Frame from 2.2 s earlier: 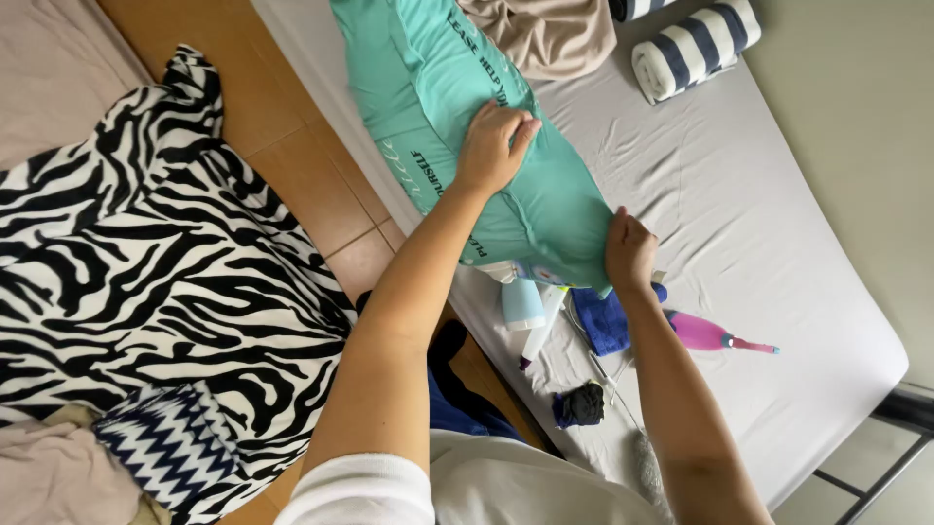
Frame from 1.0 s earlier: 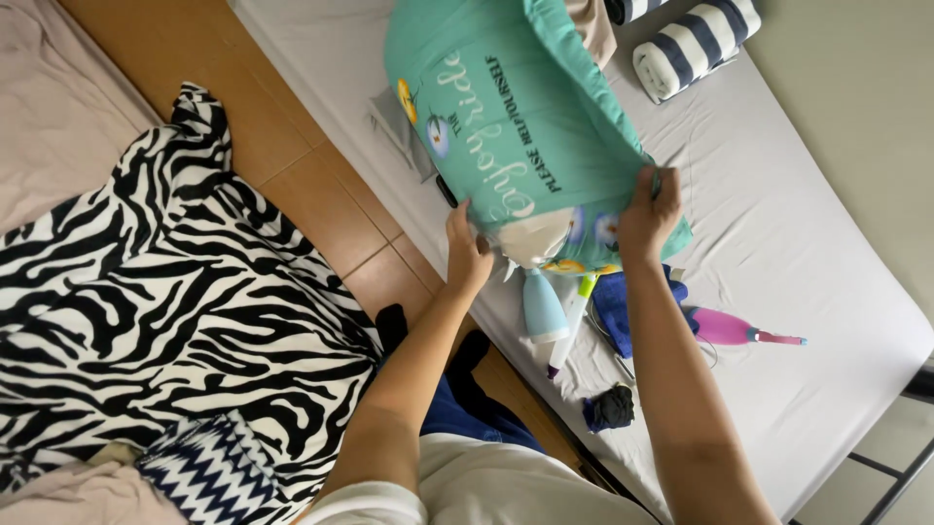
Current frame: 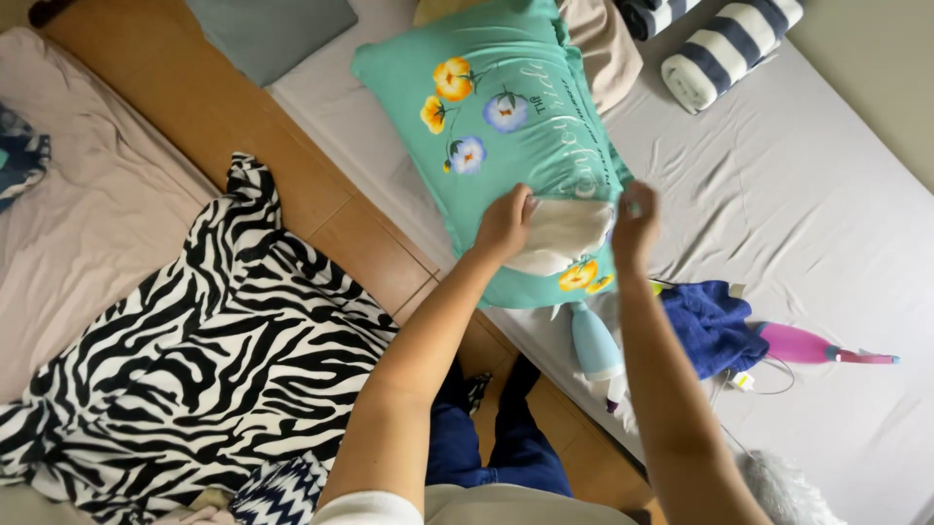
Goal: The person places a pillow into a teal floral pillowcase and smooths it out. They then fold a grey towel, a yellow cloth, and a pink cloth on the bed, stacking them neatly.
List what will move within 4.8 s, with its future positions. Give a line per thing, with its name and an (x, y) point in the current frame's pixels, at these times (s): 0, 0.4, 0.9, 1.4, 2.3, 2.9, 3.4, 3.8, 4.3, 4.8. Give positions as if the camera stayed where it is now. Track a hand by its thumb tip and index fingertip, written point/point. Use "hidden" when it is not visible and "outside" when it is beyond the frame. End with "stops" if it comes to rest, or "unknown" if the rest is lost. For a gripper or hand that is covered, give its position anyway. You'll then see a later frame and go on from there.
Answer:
pillow in teal floral pillowcase: (511, 146) (520, 131) (513, 144) (521, 158) (453, 147) (459, 138) (446, 84) (498, 41) (495, 41) (504, 57)
left hand: (533, 197)/(528, 194) (548, 187)/(543, 190) (558, 215)/(563, 219) (571, 225)/(561, 224) (478, 193)/(469, 194) (491, 230)/(487, 232) (523, 219)/(528, 228) (501, 184)/(535, 197) (486, 177)/(514, 196) (496, 186)/(526, 198)
right hand: (624, 196)/(634, 186) (525, 233)/(542, 202) (533, 230)/(532, 217) (557, 300)/(568, 278) (506, 276)/(495, 296) (517, 291)/(500, 299) (518, 245)/(512, 243) (547, 209)/(549, 197) (522, 205)/(521, 192) (539, 207)/(534, 198)

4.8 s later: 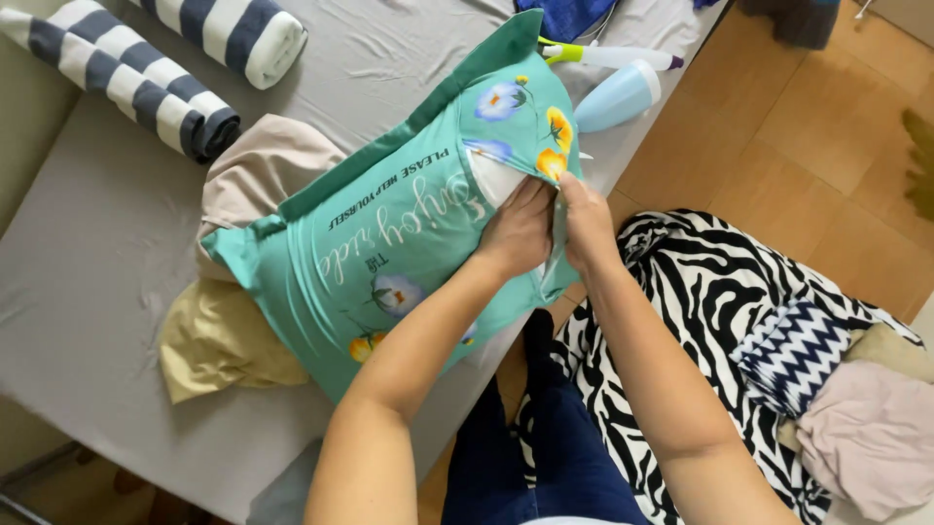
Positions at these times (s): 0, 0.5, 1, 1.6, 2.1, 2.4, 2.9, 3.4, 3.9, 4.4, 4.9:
pillow in teal floral pillowcase: (409, 233) (426, 210) (436, 224) (433, 238) (392, 253) (377, 265) (383, 214) (408, 209) (393, 238) (393, 200) (407, 190)
left hand: (549, 224)/(556, 189) (524, 225)/(535, 183) (509, 210)/(505, 172) (515, 203)/(511, 198) (586, 143)/(573, 162) (569, 154)/(554, 169) (540, 134)/(525, 141) (470, 183)/(459, 173) (396, 309)/(353, 266) (426, 233)/(384, 193) (417, 193)/(387, 160)
right hand: (565, 173)/(549, 177) (567, 161)/(544, 165) (536, 198)/(521, 211) (521, 202)/(521, 209) (523, 209)/(509, 210) (519, 222)/(507, 225) (545, 218)/(536, 223) (529, 224)/(535, 230) (399, 262)/(387, 240) (410, 199)/(399, 161) (412, 176)/(399, 140)

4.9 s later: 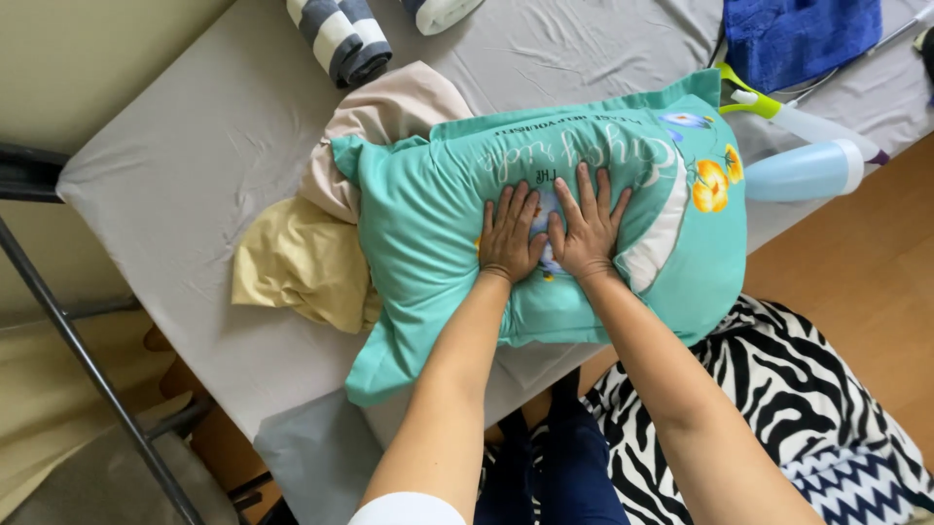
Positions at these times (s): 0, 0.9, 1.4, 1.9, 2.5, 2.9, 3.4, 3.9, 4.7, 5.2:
pillow in teal floral pillowcase: (540, 226) (544, 218) (580, 208) (580, 213) (585, 205) (575, 200) (568, 199) (558, 212) (554, 260) (597, 360)
left hand: (546, 233)/(533, 193) (457, 266)/(439, 234) (512, 209)/(492, 180) (515, 205)/(495, 174) (505, 205)/(489, 174) (506, 204)/(489, 175) (506, 224)/(484, 195) (518, 342)/(523, 339) (430, 283)/(476, 291) (432, 345)/(458, 356)
right hand: (552, 215)/(557, 179) (456, 226)/(442, 205) (501, 153)/(508, 155) (523, 107)/(535, 89) (550, 94)/(556, 98) (488, 157)/(486, 145) (549, 240)/(542, 232) (622, 321)/(609, 328) (635, 313)/(614, 288) (639, 393)/(610, 397)

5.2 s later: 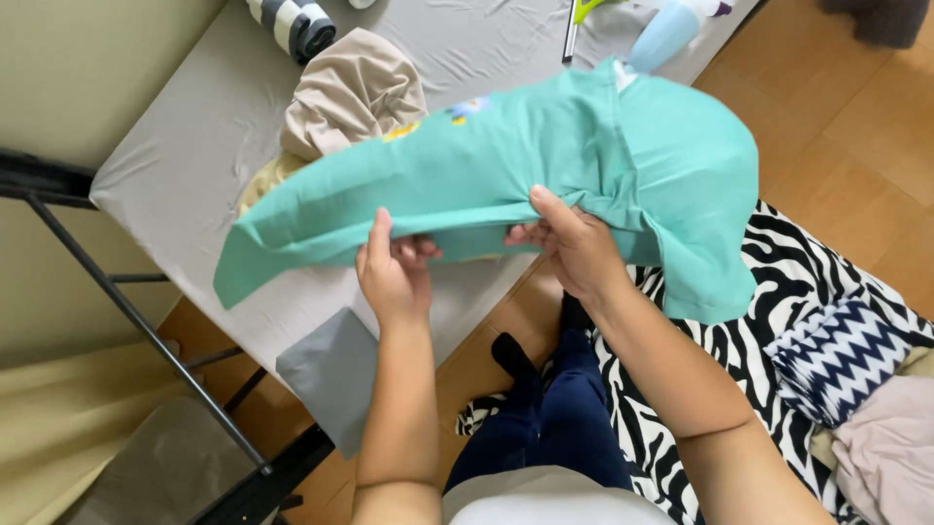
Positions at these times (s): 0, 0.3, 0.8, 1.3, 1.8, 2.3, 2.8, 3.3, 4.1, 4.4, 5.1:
pillow in teal floral pillowcase: (504, 182) (488, 170) (513, 102) (502, 91) (475, 110) (467, 120) (470, 112) (469, 97) (460, 108) (440, 118) (447, 106)
light blue spray bottle: (664, 36) (664, 36) (664, 36) (664, 36) (664, 36) (664, 36) (642, 34) (652, 2) (612, 24) stops
left hand: (377, 214)/(403, 221) (416, 137)/(436, 140) (415, 65)/(437, 77) (536, 16)/(507, 8) (538, 36)/(500, 22) (546, 44)/(516, 27) (541, 37)/(510, 29) (535, 37)/(514, 26) (460, 161)/(436, 139) (453, 165)/(407, 129) (469, 150)/(429, 117)
right hand: (539, 193)/(524, 209) (552, 111)/(545, 104) (642, 21)/outside outside outside (612, 18)/(622, 16) (611, 69)/(595, 54) outside (498, 183)/(489, 157) (480, 157)/(485, 123) (486, 135)/(490, 105)

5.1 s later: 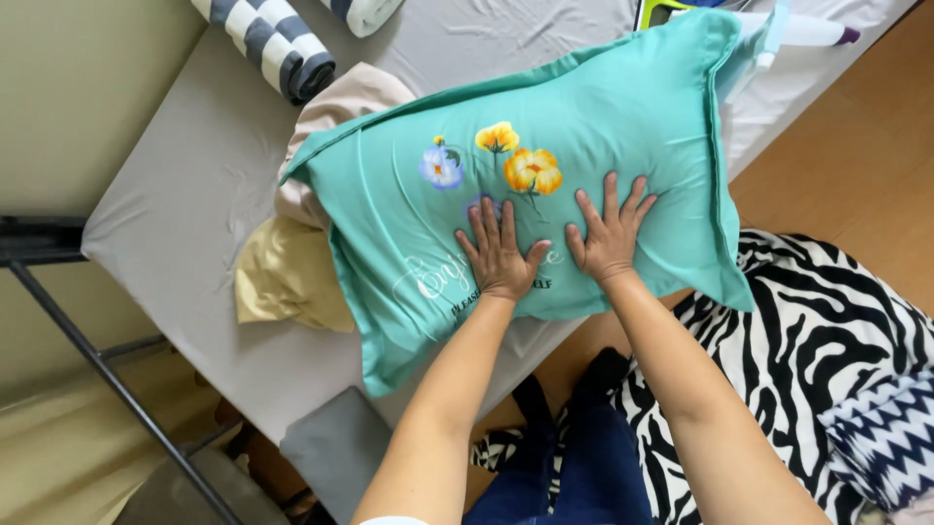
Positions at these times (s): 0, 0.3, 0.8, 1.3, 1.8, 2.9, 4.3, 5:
pillow in teal floral pillowcase: (525, 190) (535, 198) (513, 240) (543, 281) (556, 270) (615, 188) (632, 123) (883, 321)
left hand: (548, 242)/(504, 203) (546, 241)/(506, 206) (414, 356)/(394, 333) (436, 387)/(443, 365) (466, 396)/(474, 393) (621, 267)/(621, 232) (563, 72)/(524, 44) (732, 271)/(705, 249)
right hand: (568, 223)/(577, 190) (570, 230)/(578, 199) (568, 266)/(573, 234) (474, 351)/(469, 327) (499, 339)/(497, 307) (682, 187)/(698, 150) (676, 222)/(668, 232) (923, 504)/(869, 471)

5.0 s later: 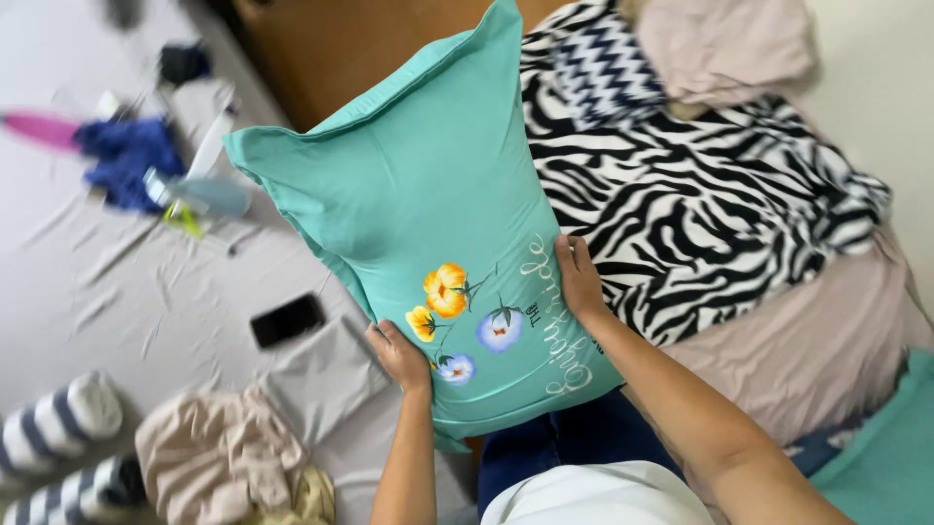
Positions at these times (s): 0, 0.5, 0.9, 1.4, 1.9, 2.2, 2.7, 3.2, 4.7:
pillow in teal floral pillowcase: (438, 233) (826, 199) outside outside outside outside outside outside outside
left hand: (382, 323)/(379, 319) (590, 218)/(570, 218) (751, 190)/(723, 190) (895, 202)/(864, 205) outside outside outside outside outside
right hand: (563, 240)/(559, 244) (797, 271)/(770, 275) outside/(896, 312) outside outside outside outside outside outside

